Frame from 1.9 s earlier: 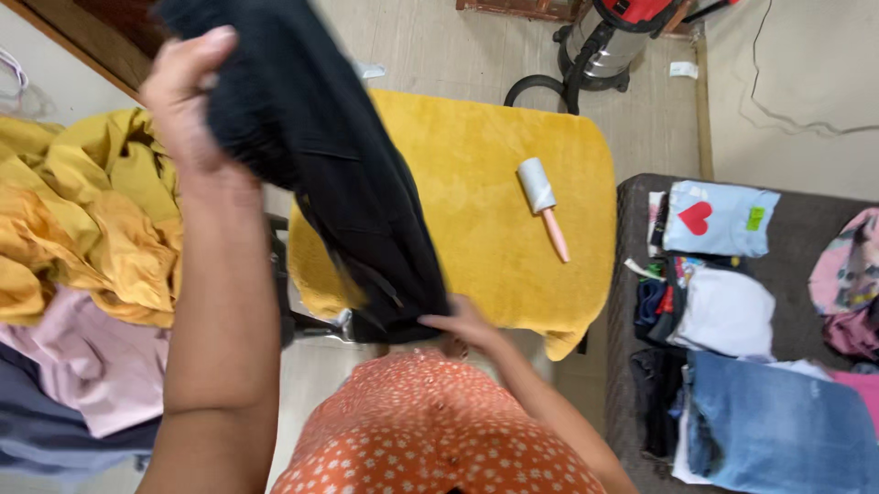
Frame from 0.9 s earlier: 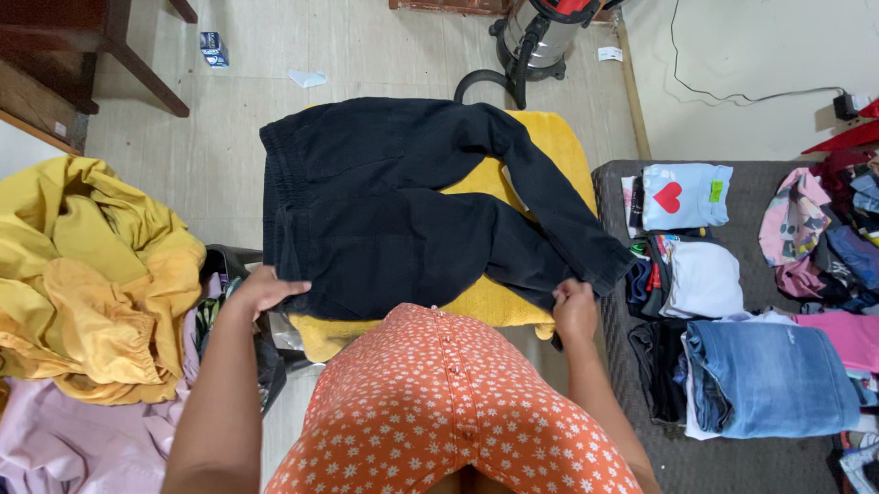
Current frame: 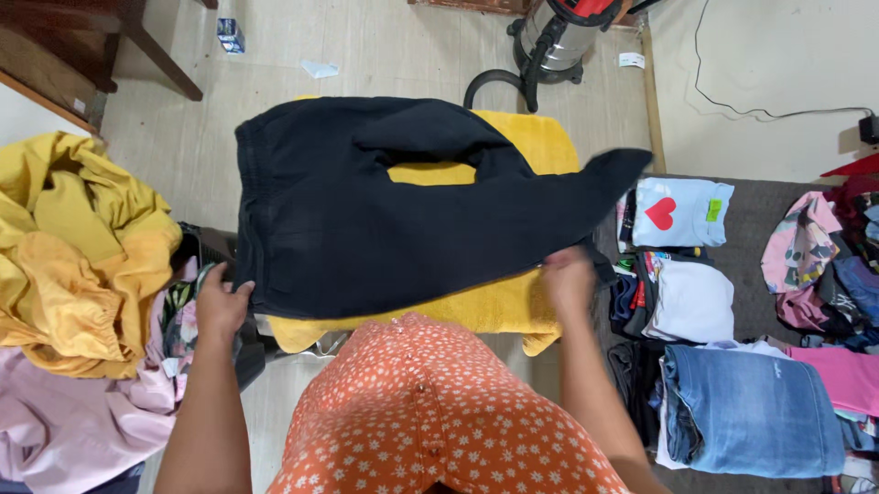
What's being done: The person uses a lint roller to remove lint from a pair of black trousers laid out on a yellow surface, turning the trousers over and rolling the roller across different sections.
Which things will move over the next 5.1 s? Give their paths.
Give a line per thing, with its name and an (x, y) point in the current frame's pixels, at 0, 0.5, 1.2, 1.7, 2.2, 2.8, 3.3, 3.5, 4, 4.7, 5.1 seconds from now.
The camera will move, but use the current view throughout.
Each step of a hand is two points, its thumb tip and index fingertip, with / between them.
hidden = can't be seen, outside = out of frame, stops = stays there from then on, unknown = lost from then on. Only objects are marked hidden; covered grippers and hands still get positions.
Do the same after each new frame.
black trousers: (391, 213) (397, 208) (378, 207) (357, 207) stops
lint roller with pink handle: hidden hidden (534, 214) (576, 249) (421, 248) (413, 242) (467, 194) (428, 209) (357, 233) (412, 203) (423, 194)
left hand: (252, 282)/(222, 262) (361, 297)/(348, 257) (365, 300)/(349, 253) (364, 302)/(354, 258) (380, 312)/(397, 292) (348, 335)/(369, 302) (326, 313)/(335, 297) (315, 291)/(322, 278) (331, 242)/(333, 230) (345, 241)/(345, 226) (352, 241)/(353, 222)
right hand: (568, 252)/(569, 249) (530, 229)/(550, 190) (545, 220)/(582, 193) (629, 220)/(627, 227) (427, 298)/(427, 277) (420, 275)/(416, 267) (452, 233)/(456, 217) (413, 256)/(415, 238) (338, 285)/(349, 246) (371, 234)/(316, 229) (390, 229)/(376, 220)

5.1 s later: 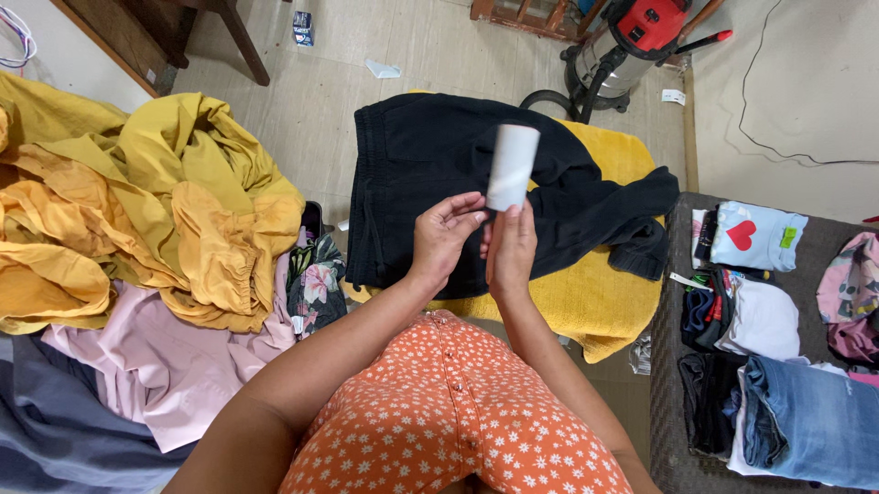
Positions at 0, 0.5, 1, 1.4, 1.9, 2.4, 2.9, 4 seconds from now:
lint roller with pink handle: (510, 184) (517, 186) (528, 181) (533, 181) (494, 186) (486, 199) (525, 188) (439, 239)
white adhesive lint sheet: hidden hidden hidden hidden (464, 191) (457, 208) (427, 186) (169, 304)
left hand: (481, 214)/(480, 197) (493, 211)/(493, 203) (500, 207)/(499, 199) (498, 206)/(502, 198) (427, 193)/(428, 194) (452, 206)/(447, 197) (372, 212)/(373, 216) (424, 302)/(427, 261)
right hand: (521, 205)/(499, 198) (534, 205)/(486, 192) (544, 207)/(504, 183) (548, 206)/(505, 184) (490, 220)/(506, 196) (487, 236)/(502, 199) (523, 220)/(546, 194) (476, 251)/(466, 240)

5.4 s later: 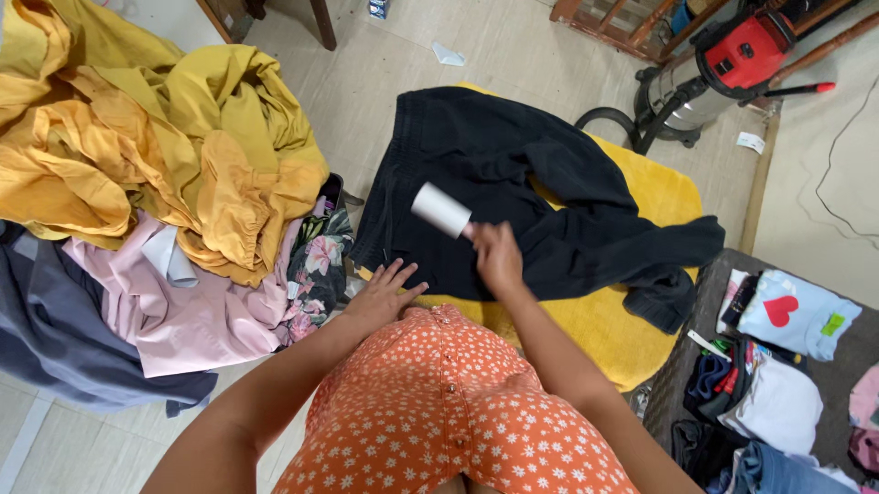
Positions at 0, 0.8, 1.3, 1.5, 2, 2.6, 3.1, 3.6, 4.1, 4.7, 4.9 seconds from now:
black trousers: (515, 203) (527, 216) (539, 223) (542, 225) (518, 221) (518, 188) (512, 220) (475, 226) (493, 218) stops
lint roller with pink handle: (452, 215) (599, 209) (560, 279) (666, 246) (739, 226) (801, 197) (762, 343) (677, 340) (512, 268) (478, 272) (552, 232)
left hand: (410, 317)/(426, 285) (448, 287)/(436, 269) (453, 288)/(458, 243) (430, 268)/(427, 216) (443, 256)/(448, 277) (450, 179)/(459, 180) (397, 241)/(400, 253) (435, 320)/(431, 326) (429, 300)/(420, 240) (432, 310)/(417, 236) (434, 309)/(416, 235)
right hand: (483, 242)/(476, 231) (604, 242)/(608, 236) (573, 307)/(574, 305) (664, 282)/(676, 279) (688, 256)/(694, 251) (780, 214)/(735, 210) (696, 331)/(703, 324) (635, 357)/(648, 368) (525, 303)/(527, 293) (497, 306)/(493, 288) (552, 265)/(555, 252)

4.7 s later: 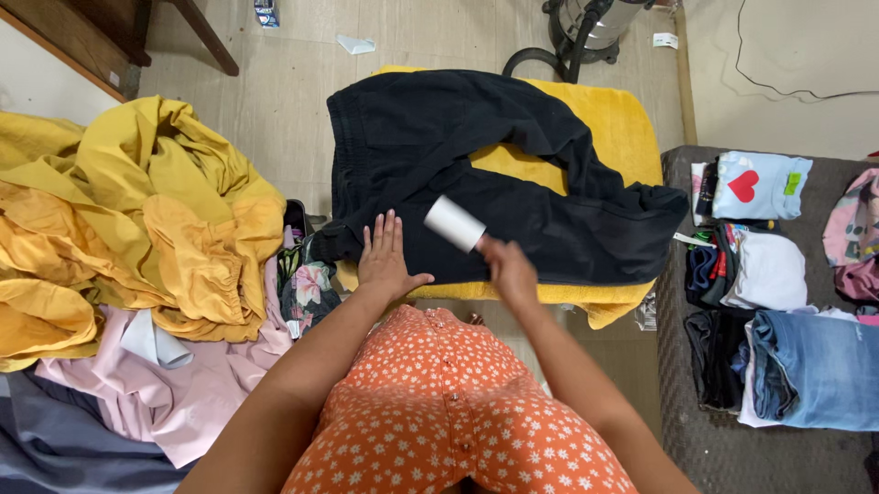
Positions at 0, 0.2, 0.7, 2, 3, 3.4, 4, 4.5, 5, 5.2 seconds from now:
black trousers: (460, 178) (460, 178) (460, 178) (460, 178) (460, 178) (460, 178) (455, 190) (441, 175) (454, 200) (463, 215)
lint roller with pink handle: (464, 231) (520, 170) (463, 211) (513, 248) (558, 224) (624, 189) (633, 196) (580, 229) (695, 215) (741, 159)
left hand: (434, 280)/(395, 216) (435, 279)/(394, 216) (432, 278)/(389, 215) (428, 276)/(384, 205) (478, 216)/(490, 186) (485, 208)/(489, 162) (396, 228)/(394, 203) (447, 230)/(444, 203) (381, 223)/(378, 211) (367, 232)/(358, 225)
right hand: (493, 256)/(483, 241) (531, 200)/(529, 187) (487, 240)/(479, 226) (541, 273)/(533, 257) (577, 258)/(576, 242) (621, 229)/(627, 214) (631, 230)/(636, 217) (588, 256)/(605, 245) (668, 248)/(681, 246) (685, 209)/(703, 193)

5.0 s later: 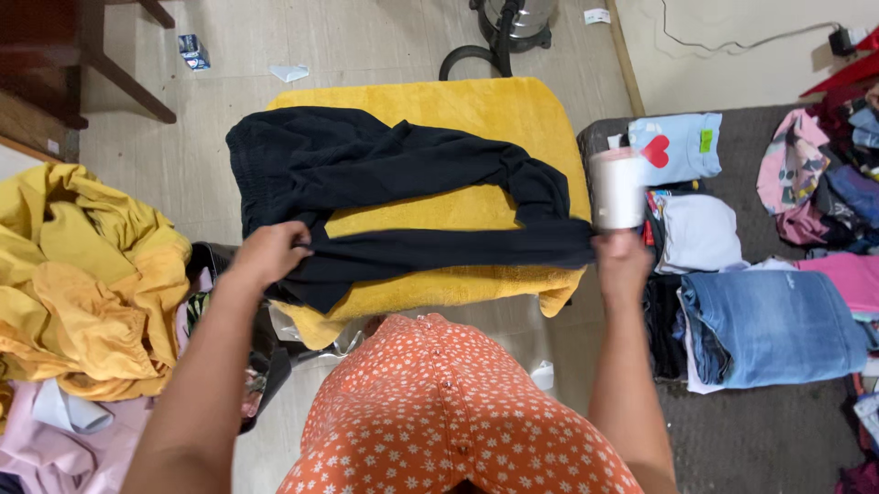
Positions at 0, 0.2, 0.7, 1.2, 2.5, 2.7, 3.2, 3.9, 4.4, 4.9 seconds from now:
black trousers: (385, 220) (393, 234) (383, 207) (383, 207) (383, 207) (383, 207) (393, 212) (380, 206) (375, 244) (364, 214)
lint roller with pink handle: (618, 202) (647, 141) (439, 242) (553, 189) (440, 263) (504, 208) (528, 188) (551, 171) (678, 152) (694, 57)
left hand: (308, 254)/(304, 242) (294, 265)/(286, 259) (366, 303)/(345, 240) (362, 294)/(353, 249) (367, 303)/(327, 232) (369, 305)/(327, 233) (387, 307)/(383, 289) (343, 200)/(356, 216) (230, 230)/(242, 217) (269, 191)/(268, 190)
right hand: (598, 238)/(611, 233) (605, 197)/(620, 179) (469, 269)/(465, 259) (570, 221)/(570, 219) (469, 295)/(460, 279) (519, 239)/(515, 225) (525, 220)/(543, 219) (532, 207)/(533, 208) (627, 198)/(627, 196) (651, 139)/(648, 122)

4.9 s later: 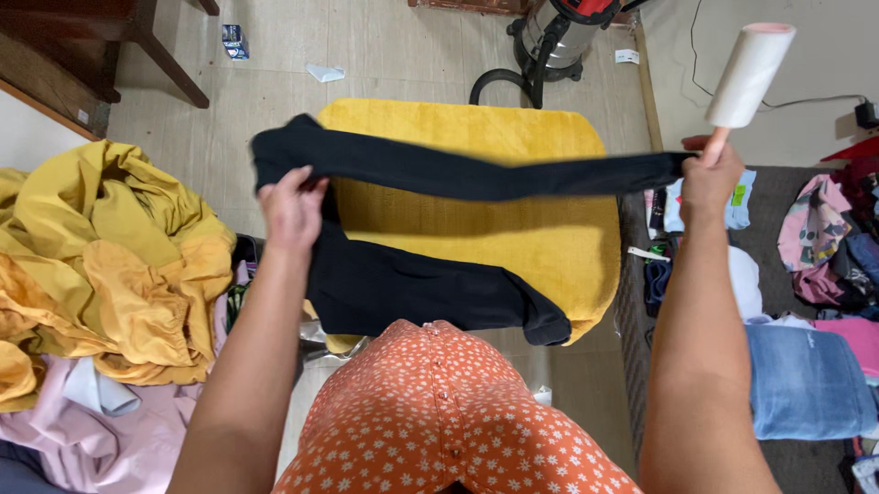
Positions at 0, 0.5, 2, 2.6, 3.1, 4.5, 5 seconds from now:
black trousers: (398, 206) (400, 227) (404, 224) (399, 218) (409, 208) (403, 216) (403, 219)
lint roller with pink handle: (742, 92) (534, 190) (638, 179) (458, 175) (390, 217) (488, 200) (493, 216)
left hand: (310, 173)/(309, 171) (331, 249)/(324, 255) (336, 248)/(330, 261) (346, 245)/(340, 257) (352, 247)/(342, 259) (346, 250)/(338, 263) (342, 251)/(325, 248)
right hand: (687, 166)/(686, 149) (545, 223)/(543, 218) (626, 211)/(640, 199) (485, 201)/(477, 183) (431, 228)/(419, 221) (511, 230)/(508, 225) (529, 240)/(528, 233)

